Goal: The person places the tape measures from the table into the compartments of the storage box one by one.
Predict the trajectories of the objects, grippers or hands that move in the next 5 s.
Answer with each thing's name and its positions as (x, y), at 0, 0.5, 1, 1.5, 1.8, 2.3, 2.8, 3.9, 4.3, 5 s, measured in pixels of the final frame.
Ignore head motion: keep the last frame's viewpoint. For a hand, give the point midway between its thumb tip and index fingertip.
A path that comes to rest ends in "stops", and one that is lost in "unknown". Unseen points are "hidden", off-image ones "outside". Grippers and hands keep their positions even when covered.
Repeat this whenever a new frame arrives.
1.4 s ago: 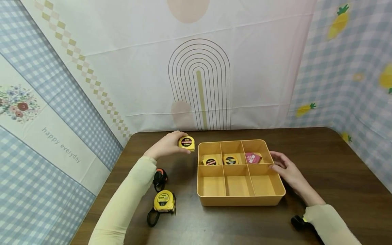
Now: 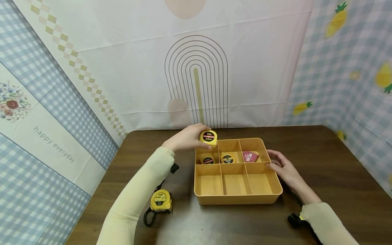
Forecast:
small yellow tape measure with black round label: (209, 137) (218, 134) (228, 135) (238, 141) (244, 145) (252, 154) (260, 162) (265, 172) (265, 173) (264, 175)
left hand: (213, 139) (222, 137) (232, 137) (241, 144) (247, 148) (255, 157) (263, 165) (268, 175) stops

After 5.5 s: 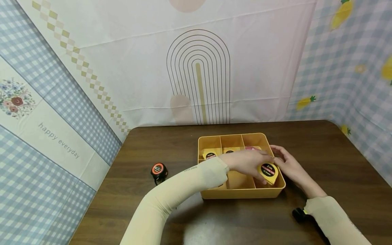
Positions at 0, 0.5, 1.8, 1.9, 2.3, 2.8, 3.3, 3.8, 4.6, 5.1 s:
small yellow tape measure with black round label: (268, 171) (267, 173) (261, 181) stops
left hand: (272, 173) (271, 175) (270, 168) (269, 167) (267, 165) (253, 163) (246, 165) (239, 163) (216, 158) (206, 160)

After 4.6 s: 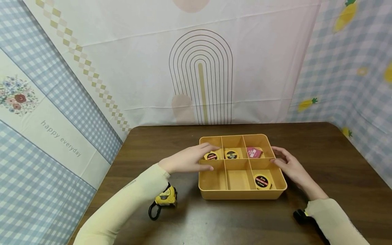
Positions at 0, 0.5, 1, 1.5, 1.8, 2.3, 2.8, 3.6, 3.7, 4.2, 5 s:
left hand: (218, 158) (207, 161) (199, 168) (190, 174) (185, 181) (180, 193) (175, 198) (172, 194) (172, 193) (175, 190) (175, 190)

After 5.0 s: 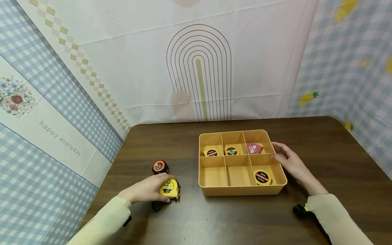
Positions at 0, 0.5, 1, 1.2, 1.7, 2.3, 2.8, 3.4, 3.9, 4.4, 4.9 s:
large yellow tape measure with black wrist strap: (169, 189) (169, 189) (168, 189) (167, 188) (165, 183) (161, 175) (159, 169) (160, 168) (162, 163) (168, 161) (173, 158)
left hand: (175, 188) (174, 189) (173, 189) (172, 188) (169, 183) (166, 175) (164, 170) (165, 169) (167, 164) (173, 162) (177, 159)

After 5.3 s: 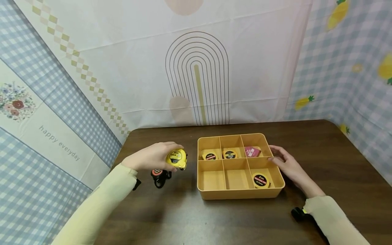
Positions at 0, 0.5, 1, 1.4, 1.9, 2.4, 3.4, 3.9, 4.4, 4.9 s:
large yellow tape measure with black wrist strap: (176, 159) (182, 157) (189, 155) (194, 154) (200, 153) (208, 152) (230, 150) (235, 150) (244, 152) (250, 155)
left hand: (182, 160) (187, 159) (194, 156) (199, 156) (206, 154) (213, 153) (234, 152) (239, 150) (248, 153) (254, 156)

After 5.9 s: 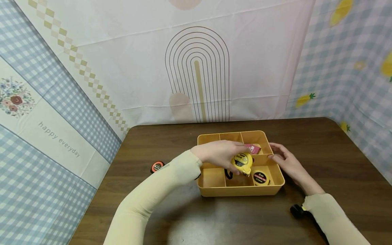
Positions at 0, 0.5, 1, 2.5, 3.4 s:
large yellow tape measure with black wrist strap: (242, 162) (239, 167) (238, 170) (237, 175) (237, 175)
left hand: (246, 163) (243, 167) (241, 170) (240, 160) (230, 155)

